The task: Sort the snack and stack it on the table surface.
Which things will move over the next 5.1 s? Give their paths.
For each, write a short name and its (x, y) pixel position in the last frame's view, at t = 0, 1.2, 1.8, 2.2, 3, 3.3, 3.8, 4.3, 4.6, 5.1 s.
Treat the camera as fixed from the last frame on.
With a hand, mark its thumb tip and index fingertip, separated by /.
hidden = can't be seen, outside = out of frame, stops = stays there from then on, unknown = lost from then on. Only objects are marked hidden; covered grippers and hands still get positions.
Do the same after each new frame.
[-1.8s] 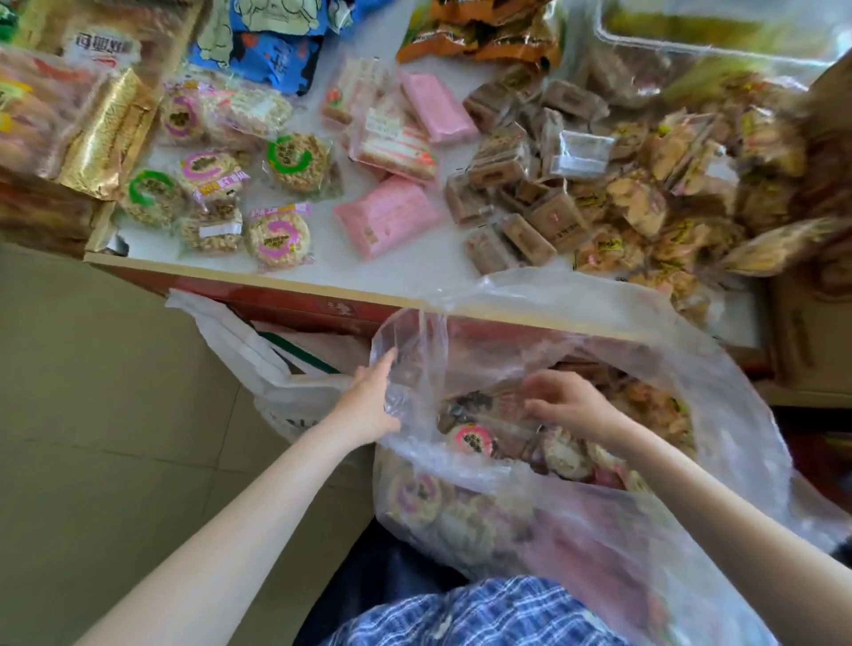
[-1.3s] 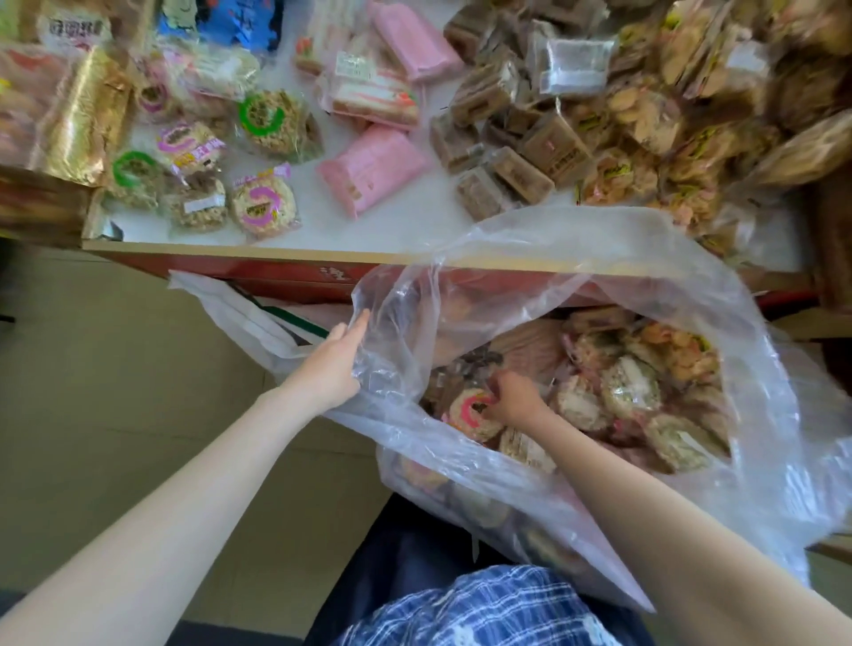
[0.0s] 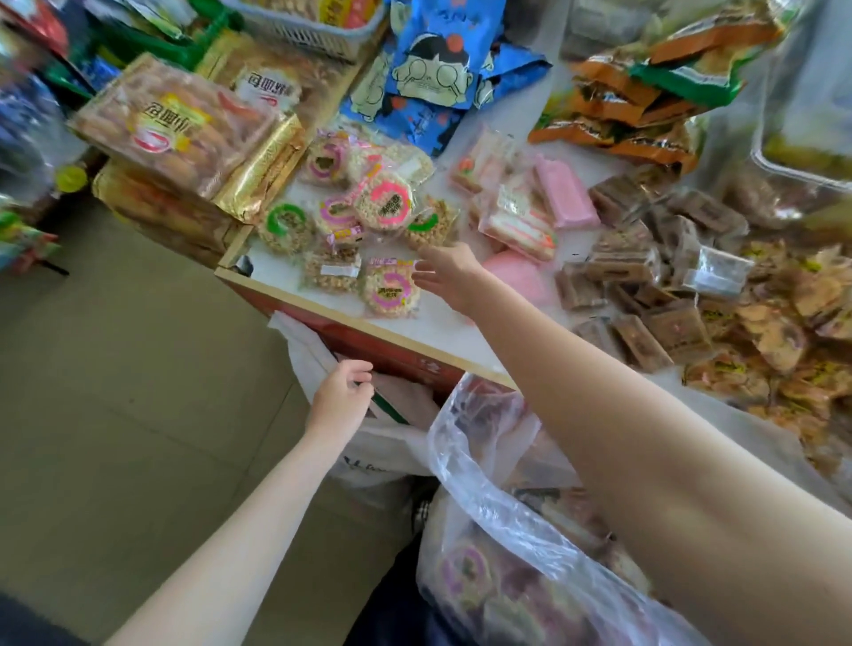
large translucent plastic bag: (559, 533) outside outside outside (729, 625) (720, 615) (739, 637) (746, 631) (729, 621) (709, 610)
clear packet of golden crackers: hidden hidden hidden hidden (587, 498) (620, 516) outside outside stops
clear packet of golden crackers with white label: hidden hidden hidden hidden hidden hidden (598, 507) (598, 507) (598, 507) (584, 497)
left hand: (363, 379)/(373, 363) (632, 484)/(652, 482) (703, 518)/(676, 508) (634, 533)/(616, 529) (526, 424)/(519, 431) (512, 410)/(495, 415) (519, 424)/(571, 408) (556, 430)/(561, 398) (540, 494)/(545, 401) (502, 466)/(527, 391)
right hand: (415, 253)/(418, 260) (819, 515)/(832, 524) outside outside (627, 531)/(568, 483) (652, 561)/(634, 553) outside outside (679, 566)/(637, 525) (608, 537)/(591, 499)

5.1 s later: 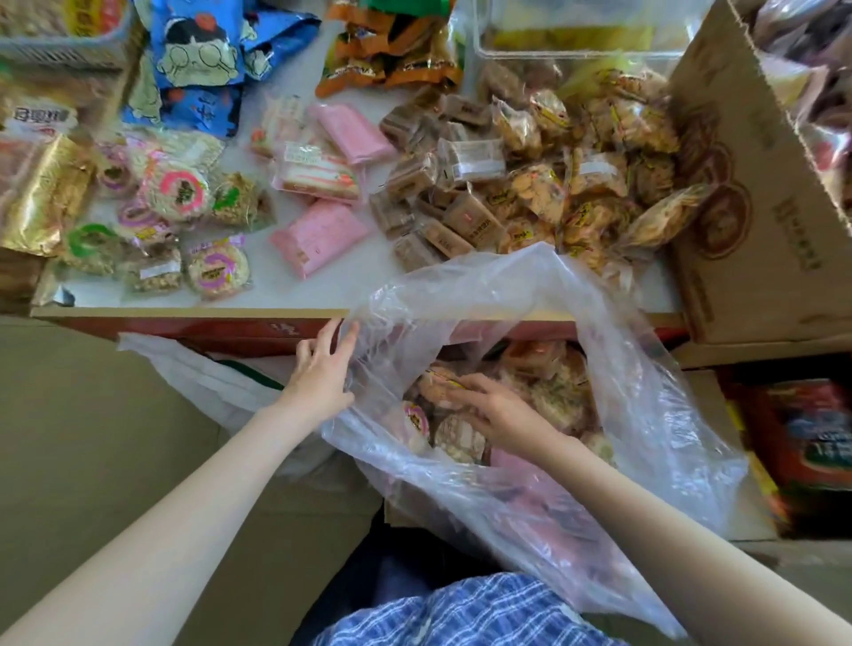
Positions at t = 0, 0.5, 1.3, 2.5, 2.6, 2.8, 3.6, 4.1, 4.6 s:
large translucent plastic bag: (526, 426) (522, 430) (539, 425) (495, 448) (486, 450) (491, 450) (522, 447) (494, 447) (429, 400)
clear packet of golden crackers with white label: (441, 388) (558, 211) (561, 122) stops
brown rectangular cake packet: hidden hidden (424, 366) (437, 219) (421, 225) (424, 226) (422, 243) stops
round rice cake with white label: (459, 438) (459, 438) (459, 438) (459, 438) (459, 438) (459, 438) (452, 444) (427, 317) (188, 173)
left hand: (350, 385)/(351, 314) (381, 365)/(372, 305) (359, 365)/(391, 312) (358, 371)/(378, 330) (357, 372)/(374, 335) (357, 365)/(371, 332) (332, 427)/(374, 358) (322, 372)/(335, 352) (181, 321)/(173, 293)
right hand: (463, 410)/(446, 387) (594, 192)/(623, 186) (434, 407)/(437, 365) (428, 227)/(443, 218) (412, 231)/(430, 219) (439, 230)/(450, 215) (458, 472)/(454, 430) (438, 296)/(451, 280) (194, 185)/(231, 169)

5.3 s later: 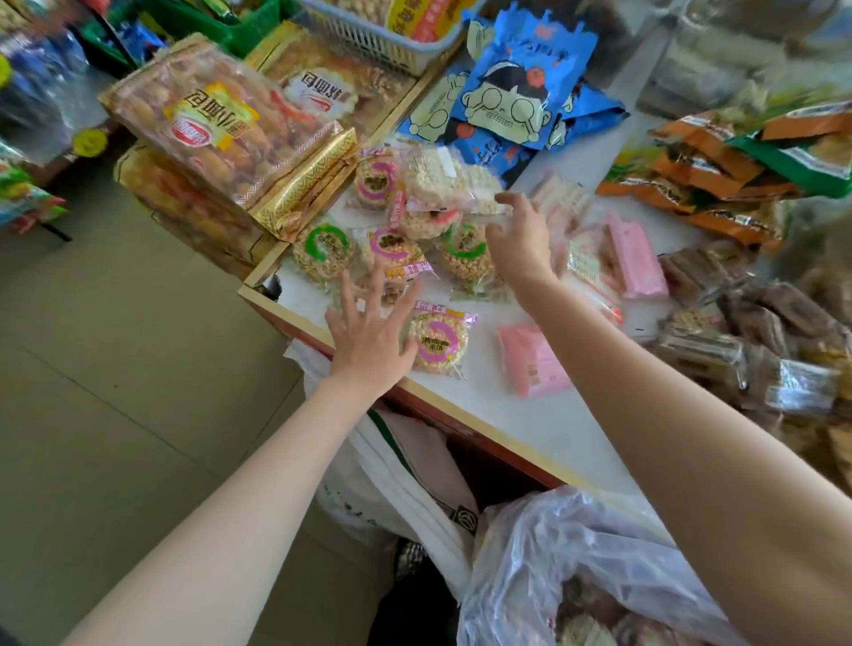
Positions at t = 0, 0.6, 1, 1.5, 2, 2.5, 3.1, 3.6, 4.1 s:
large translucent plastic bag: (586, 586) (586, 586) outside outside outside outside outside outside outside
round rice cake with purple ring label: (542, 626) (542, 626) (542, 626) (542, 626) outside (701, 596) (424, 314) (432, 322) (432, 322)
left hand: (414, 331)/(418, 271) (401, 333)/(402, 302) (565, 570)/(549, 516) (479, 597)/(540, 548) (473, 593)/(517, 541) (496, 559)/(512, 532) (366, 453)/(372, 428) (511, 625)/(511, 514) (498, 620)/(515, 528)
right hand: (488, 229)/(493, 201) (500, 306)/(476, 264) (725, 523)/(691, 489) outside/(590, 633) outside/(550, 620) (710, 641)/(720, 622) (447, 330)/(469, 321) outside/(597, 624) outside

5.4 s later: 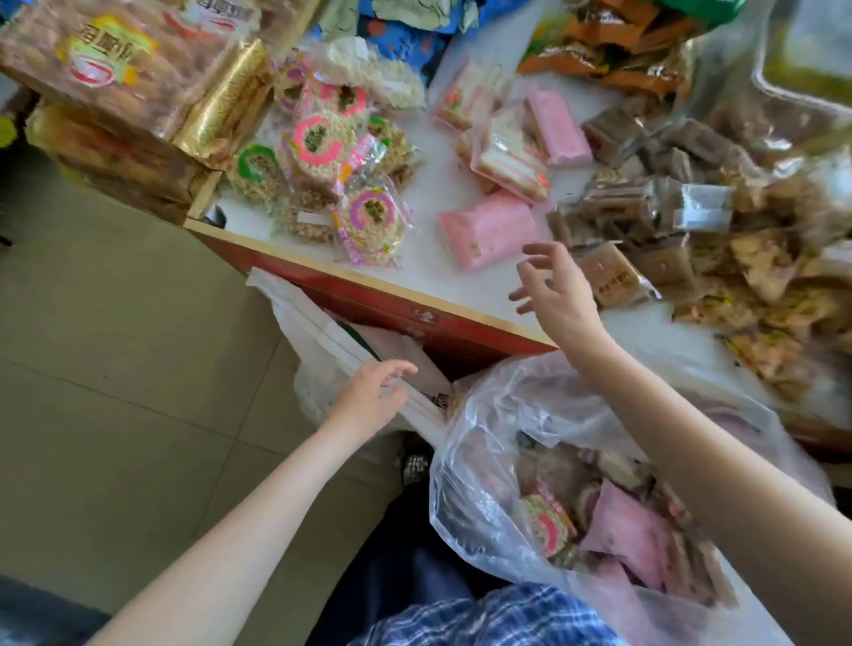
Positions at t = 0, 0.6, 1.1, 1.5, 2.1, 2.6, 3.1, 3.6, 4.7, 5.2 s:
large translucent plastic bag: (612, 499) (693, 546) (697, 563) (602, 492) (592, 477) (653, 509) (647, 526) (561, 467) (519, 453) (519, 453)
round rice cake with pink ring label: (543, 525) (535, 527) (591, 453) (503, 254) (314, 75) stops
round rice cake with purple ring label: hidden (500, 464) (500, 464) (500, 464) (500, 464) (498, 467) (569, 453) (406, 131) (254, 199) (252, 202)
left hand: (400, 384)/(419, 370) (465, 456)/(477, 414) (438, 383)/(445, 351) (410, 391)/(408, 353) (409, 369)/(425, 372) (427, 419)/(443, 355) (433, 413)/(444, 355) (395, 362)/(412, 352) (312, 262)/(299, 212) (432, 385)/(429, 330)
right hand: (523, 260)/(523, 246) (540, 548)/(546, 491) (603, 447)/(618, 418) (524, 210)/(543, 206) (486, 214)/(488, 201) (507, 486)/(493, 427) (577, 474)/(590, 444) (413, 140)/(438, 142) (384, 242)/(354, 216) (528, 317)/(520, 280)

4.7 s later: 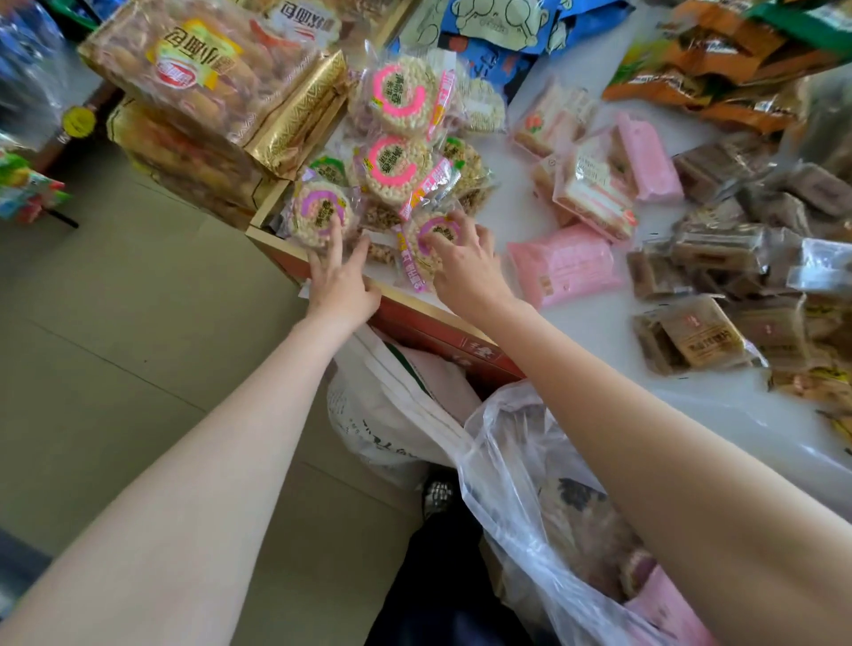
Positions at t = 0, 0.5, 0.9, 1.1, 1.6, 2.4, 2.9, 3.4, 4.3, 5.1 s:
large translucent plastic bag: (586, 526) (586, 526) outside outside hidden outside outside outside outside outside
sandwich cake in pink and clear wrapper: hidden hidden hidden hidden hidden hidden (702, 560) (702, 560) (667, 514) (656, 218)
left hand: (372, 283)/(365, 229) (490, 431)/(491, 370) (553, 490)/(556, 430) (712, 471)/(749, 427) unknown
right hand: (453, 270)/(423, 239) (615, 375)/(609, 332) outside/(712, 637) outside unknown

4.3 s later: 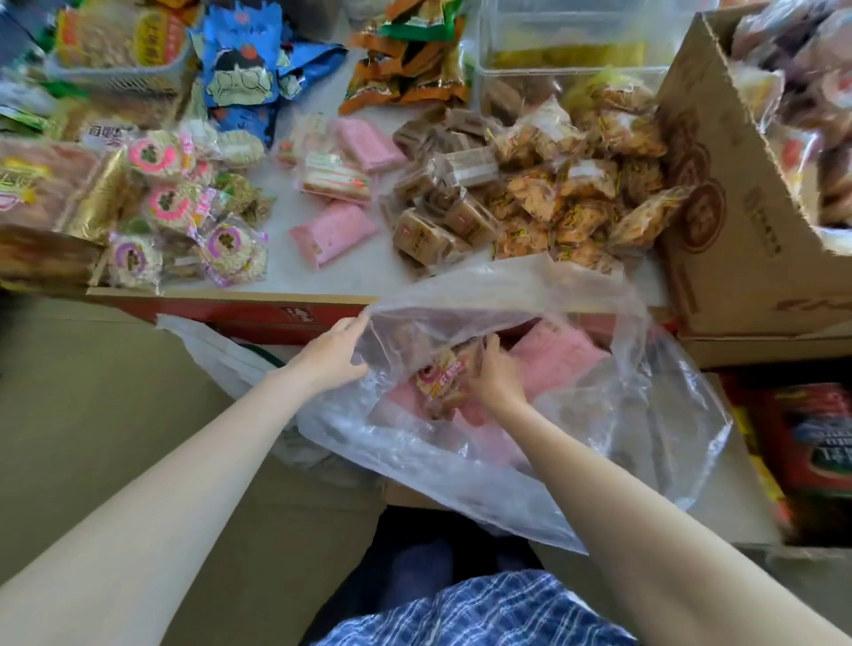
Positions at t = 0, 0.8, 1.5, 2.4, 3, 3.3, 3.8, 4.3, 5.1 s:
large translucent plastic bag: (513, 400) (408, 398) (474, 384) (496, 417) (423, 407) (423, 407) (500, 415) (488, 401) (413, 372)
sandwich cake in pink and clear wrapper: (463, 376) (351, 175) (357, 195) (357, 195) (357, 195) (357, 195) (357, 195) (357, 195) (322, 188)
sandwich cake in pink and clear wrapper: (556, 357) (556, 357) (541, 355) (553, 323) (346, 103) (347, 140) stops
pink snack packet: hidden (481, 418) (481, 418) (481, 418) (481, 418) (481, 418) (478, 411) (490, 387) (337, 169)
left hand: (367, 361)/(370, 301) (348, 344)/(367, 316) (376, 339)/(397, 309) (374, 318)/(381, 284) (316, 332)/(324, 300) (349, 336)/(358, 305) (377, 371)/(388, 309) (372, 338)/(376, 273) (338, 334)/(352, 292)
right hand: (473, 372)/(487, 345) (367, 168)/(376, 160) (544, 367)/(508, 363) (526, 306)/(555, 306) (346, 128)/(344, 108) (409, 205)/(401, 198) (463, 416)/(482, 369) (524, 368)/(502, 348) (331, 215)/(323, 210)

